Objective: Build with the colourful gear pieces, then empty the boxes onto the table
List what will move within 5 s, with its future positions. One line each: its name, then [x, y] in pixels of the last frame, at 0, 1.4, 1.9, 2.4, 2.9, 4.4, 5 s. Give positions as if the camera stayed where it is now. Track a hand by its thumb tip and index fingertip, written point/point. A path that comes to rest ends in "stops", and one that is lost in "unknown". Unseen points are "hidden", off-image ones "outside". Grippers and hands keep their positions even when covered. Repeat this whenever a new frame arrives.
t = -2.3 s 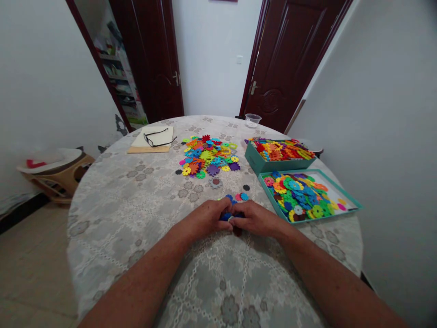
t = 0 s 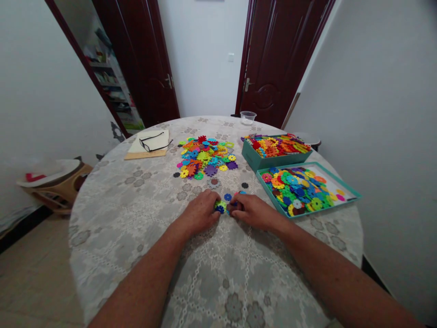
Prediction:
small pink disc: [237, 195] [237, 195] [237, 195] [237, 195] [237, 196] [236, 205] [234, 206]
small light blue disc: [242, 193] [242, 193] [242, 193] [242, 193] hidden [236, 200] hidden
left hand: [217, 213]/[220, 203] [220, 210]/[222, 208] [220, 202]/[222, 199] [226, 210]/[227, 202] [233, 217]/[231, 204] [227, 211]/[228, 206] [227, 212]/[228, 204]
right hand: [234, 214]/[232, 211] [233, 212]/[225, 199] [256, 183]/[253, 183] [269, 177]/[264, 173] [242, 198]/[237, 196] [234, 210]/[229, 203] [235, 213]/[232, 210]

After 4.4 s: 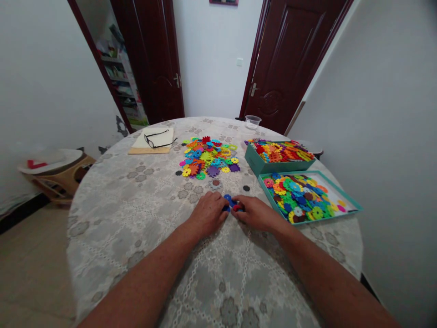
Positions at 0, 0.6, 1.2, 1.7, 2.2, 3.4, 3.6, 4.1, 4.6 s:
small pink disc: [236, 208] [234, 209] [240, 213] [264, 197] [257, 198] hidden hidden hidden hidden
right hand: [234, 213]/[230, 205] [235, 216]/[232, 213] [240, 222]/[240, 219] [296, 180]/[293, 179] [258, 198]/[256, 191] [284, 176]/[278, 171] [251, 192]/[244, 182] [247, 197]/[242, 196] [249, 195]/[249, 195]

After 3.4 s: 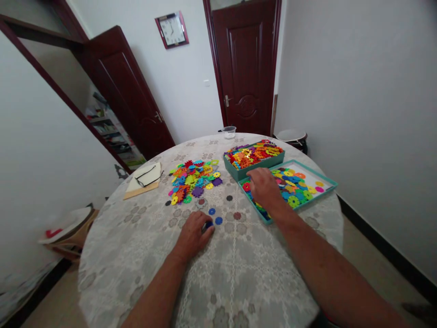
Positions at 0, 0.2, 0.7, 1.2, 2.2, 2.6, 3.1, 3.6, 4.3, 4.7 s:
small blue disc: [218, 220] [218, 220] [218, 220] [218, 220] [218, 220] [218, 220] [218, 220] [218, 222] [209, 225] [216, 221]
small black disc: [229, 198] hidden hidden hidden hidden [231, 208] [221, 215] hidden hidden hidden
left hand: [213, 227]/[213, 224] [212, 227]/[213, 224] [211, 229]/[213, 225] [212, 229]/[213, 224] [208, 227]/[206, 223] [208, 227]/[207, 222] [208, 228]/[205, 224] [207, 231]/[204, 227] [209, 229]/[206, 227] [214, 227]/[207, 229]
right hand: [252, 180]/[247, 177] [231, 202]/[223, 195] [231, 207]/[228, 207] [233, 205]/[234, 204] [241, 209]/[241, 207] [232, 214]/[228, 209] [223, 224]/[218, 218] [223, 224]/[219, 224] [212, 228]/[207, 228] [217, 220]/[215, 219]

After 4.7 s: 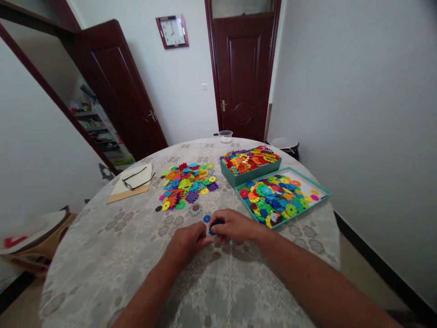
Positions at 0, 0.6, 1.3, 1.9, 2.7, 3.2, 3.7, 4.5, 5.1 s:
large purple gear: [192, 196] [192, 196] [192, 196] [192, 196] [208, 207] [219, 213] stops
small blue disc: [206, 219] [208, 219] [222, 210] hidden hidden hidden hidden hidden hidden
left hand: [209, 237]/[202, 239] [207, 222]/[206, 219] [210, 222]/[211, 220] [173, 198]/[163, 191] [206, 214]/[203, 203] [214, 227]/[213, 211] [215, 230]/[211, 219] [195, 241]/[198, 218] [200, 241]/[207, 218]
right hand: [213, 229]/[210, 229] [251, 183]/[249, 179] [227, 207]/[224, 207] [212, 224]/[207, 214] [219, 212]/[212, 212] [229, 204]/[226, 201] [231, 226]/[232, 226] [260, 186]/[256, 182] [215, 229]/[210, 223]

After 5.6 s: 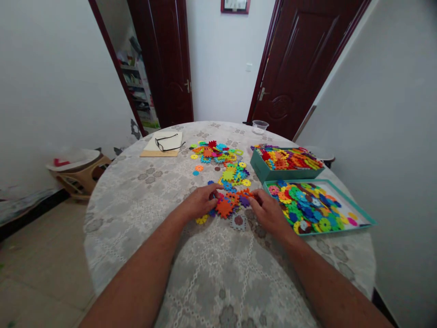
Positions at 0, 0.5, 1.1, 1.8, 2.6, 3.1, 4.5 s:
large purple gear: [244, 201] [244, 201] [243, 199] [246, 202] [245, 199] [229, 207] [223, 196]
large orange gear: [224, 209] [224, 209] [224, 209] [223, 212] [217, 193] [221, 198] [220, 189]
left hand: [215, 202]/[225, 191] [213, 201]/[219, 197] [215, 215]/[223, 200] [222, 221]/[225, 205] [217, 194]/[219, 192] [227, 205]/[232, 198] [224, 197]/[225, 191]
right hand: [249, 199]/[247, 200] [253, 181]/[249, 179] [245, 196]/[238, 195] [245, 205]/[245, 196] [247, 200]/[247, 196] [235, 203]/[233, 199] [242, 214]/[244, 217]

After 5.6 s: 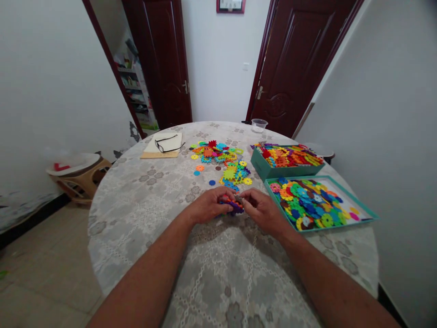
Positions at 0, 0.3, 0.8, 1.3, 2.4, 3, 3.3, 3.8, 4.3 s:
large purple gear: [234, 208] [231, 203] [221, 189] [231, 204] [223, 191] [233, 204] [232, 200] [275, 175] [297, 151]
large orange gear: [229, 200] [229, 195] [215, 183] [227, 196] [218, 184] [229, 196] [232, 194] [275, 170] [299, 147]
lime green gear: hidden hidden hidden hidden [241, 202] [236, 194] hidden hidden hidden
left hand: [232, 210]/[235, 204] [229, 202]/[231, 193] [221, 190]/[221, 182] [229, 205]/[231, 197] [225, 191]/[223, 183] [231, 202]/[232, 193] [232, 200]/[235, 186] [213, 183]/[214, 182] [208, 184]/[210, 185]
right hand: [243, 201]/[239, 199] [244, 198]/[237, 192] [235, 204]/[230, 192] [240, 196]/[239, 191] [248, 208]/[241, 196] [243, 199]/[241, 195] [237, 206]/[235, 190] [269, 177]/[273, 164] [296, 151]/[305, 145]

